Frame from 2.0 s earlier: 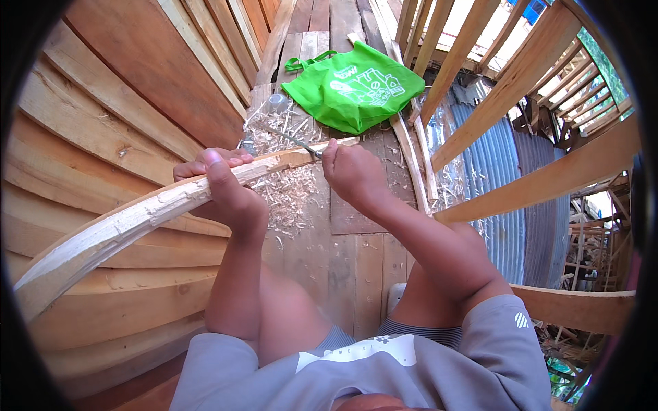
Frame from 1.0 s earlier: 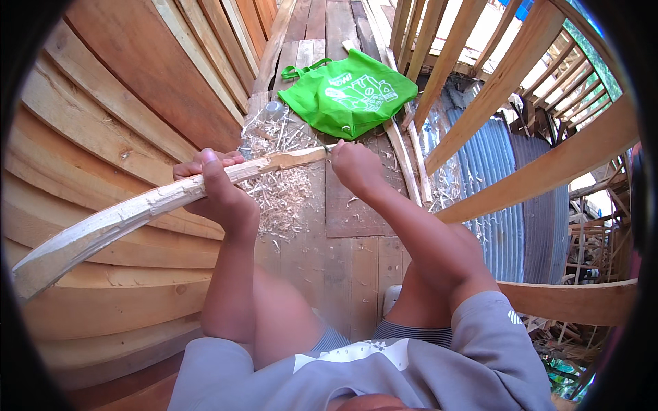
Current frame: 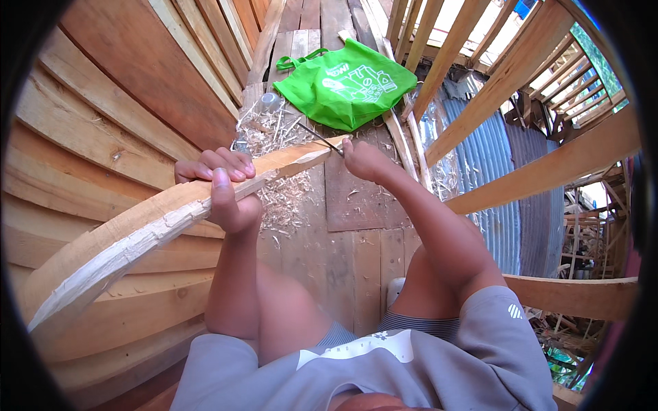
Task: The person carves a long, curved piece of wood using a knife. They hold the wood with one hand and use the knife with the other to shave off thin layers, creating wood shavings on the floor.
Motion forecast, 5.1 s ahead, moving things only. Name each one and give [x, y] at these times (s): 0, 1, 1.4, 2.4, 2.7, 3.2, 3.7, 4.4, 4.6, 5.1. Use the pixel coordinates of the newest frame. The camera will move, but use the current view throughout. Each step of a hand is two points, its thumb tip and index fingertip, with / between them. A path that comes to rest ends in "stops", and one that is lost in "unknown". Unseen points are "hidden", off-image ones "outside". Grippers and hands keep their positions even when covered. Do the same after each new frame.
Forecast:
long curved piece of wood: [195, 198] [187, 189] [175, 194] [167, 199] [163, 199] [160, 202] [154, 207] stops
carving knife: [336, 150] [336, 147] [309, 149] [297, 149] [285, 149] [312, 156] [260, 160] [281, 155] [257, 160] [258, 162]
left hand: [218, 168]/[208, 172] [217, 162]/[210, 162] [203, 171]/[196, 168] [187, 171]/[185, 172] [183, 167]/[181, 171] [177, 171]/[173, 174] [173, 181]/[173, 185] stops
right hand: [345, 141]/[355, 154] [342, 148]/[337, 165] [323, 150]/[323, 164] [314, 153]/[309, 169] [302, 150]/[298, 170] [319, 156]/[312, 171] [277, 158]/[277, 179] [294, 153]/[292, 173] [273, 158]/[274, 179] [269, 157]/[266, 183]

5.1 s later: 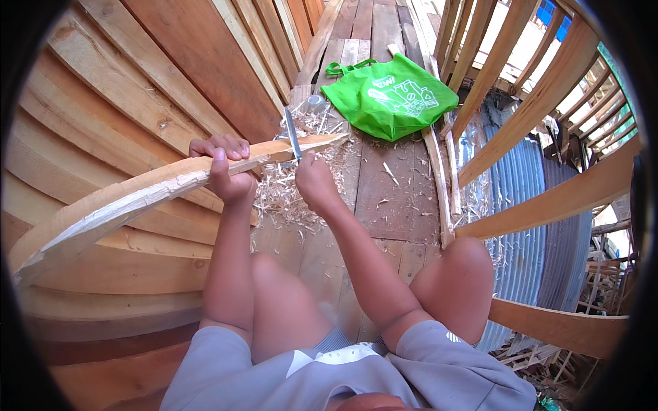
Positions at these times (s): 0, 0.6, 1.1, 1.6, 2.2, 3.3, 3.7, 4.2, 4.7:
long curved piece of wood: [192, 174] [189, 185] [237, 179] [227, 198] [235, 57] [229, 7] [206, 31] [181, 47] outside
carving knife: [297, 153] [325, 136] [369, 131] [388, 135] [380, 110] [357, 126] [346, 125] [349, 122] [359, 124]
left hand: [218, 152]/[213, 153] [208, 157]/[202, 162] [281, 149]/[266, 138] [250, 161]/[243, 164] [293, 32]/[277, 40] outside [224, 7]/[216, 16] [194, 23]/[185, 33] [300, 6]/outside
right hand: [309, 150]/[301, 175] [315, 130]/[305, 156] [359, 128]/[352, 149] [380, 136]/[371, 154] [388, 119]/[388, 120] [362, 121]/[358, 150] [357, 122]/[353, 150] [351, 122]/[347, 143] [372, 123]/[369, 144]

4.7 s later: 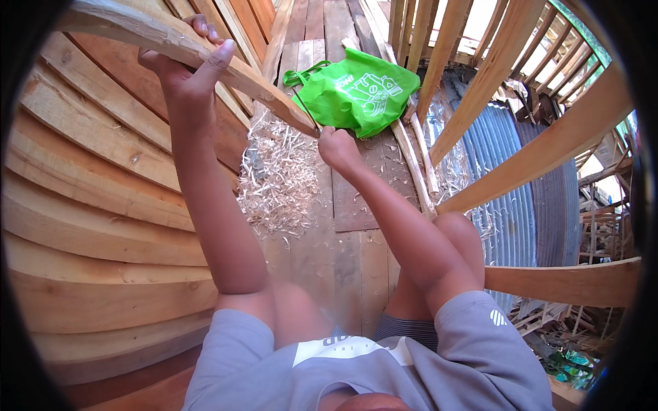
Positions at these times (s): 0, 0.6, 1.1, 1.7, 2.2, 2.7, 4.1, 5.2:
long curved piece of wood: [185, 45] [199, 53] [173, 65] [188, 58] [160, 82] [161, 91] [199, 62] [193, 67]
carving knife: [318, 127] [323, 128] [290, 114] [336, 144] [296, 120] [280, 117] [323, 123] [322, 127]
left hand: [231, 40]/[177, 25] [214, 38]/[220, 52] [181, 56]/[208, 66] [203, 48]/[226, 62] [173, 65]/[193, 78] [172, 75]/[192, 85] [226, 49]/[224, 62] [213, 50]/[216, 62]
right hand: [329, 125]/[331, 144] [321, 128]/[322, 142] [294, 117]/[303, 135] [335, 147]/[343, 164] [302, 126]/[309, 146] [290, 123]/[299, 140] [325, 124]/[331, 141] [322, 130]/[329, 143]

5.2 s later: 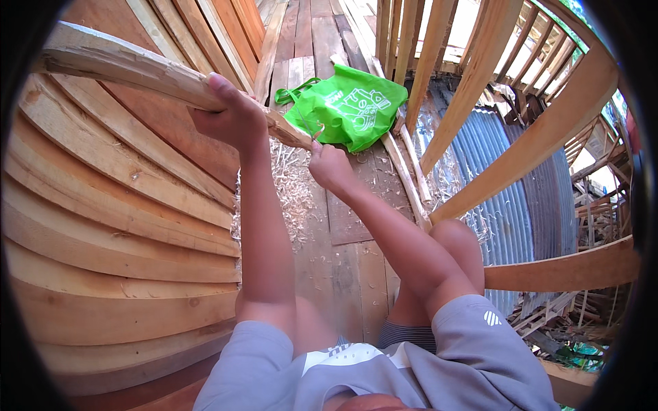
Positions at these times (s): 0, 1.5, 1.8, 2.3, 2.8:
long curved piece of wood: [191, 86] [170, 104] [170, 109] [167, 111] [172, 108]
carving knife: [314, 142] [307, 139] [302, 141] stops
left hand: [210, 70]/[212, 81] [179, 83]/[188, 98] [177, 88]/[179, 105] [175, 88]/[172, 108] [181, 87]/[173, 106]
right hand: [314, 145]/[321, 157] [305, 141]/[307, 156] [301, 140]/[305, 154] [302, 140]/[306, 152] [303, 143]/[311, 155]

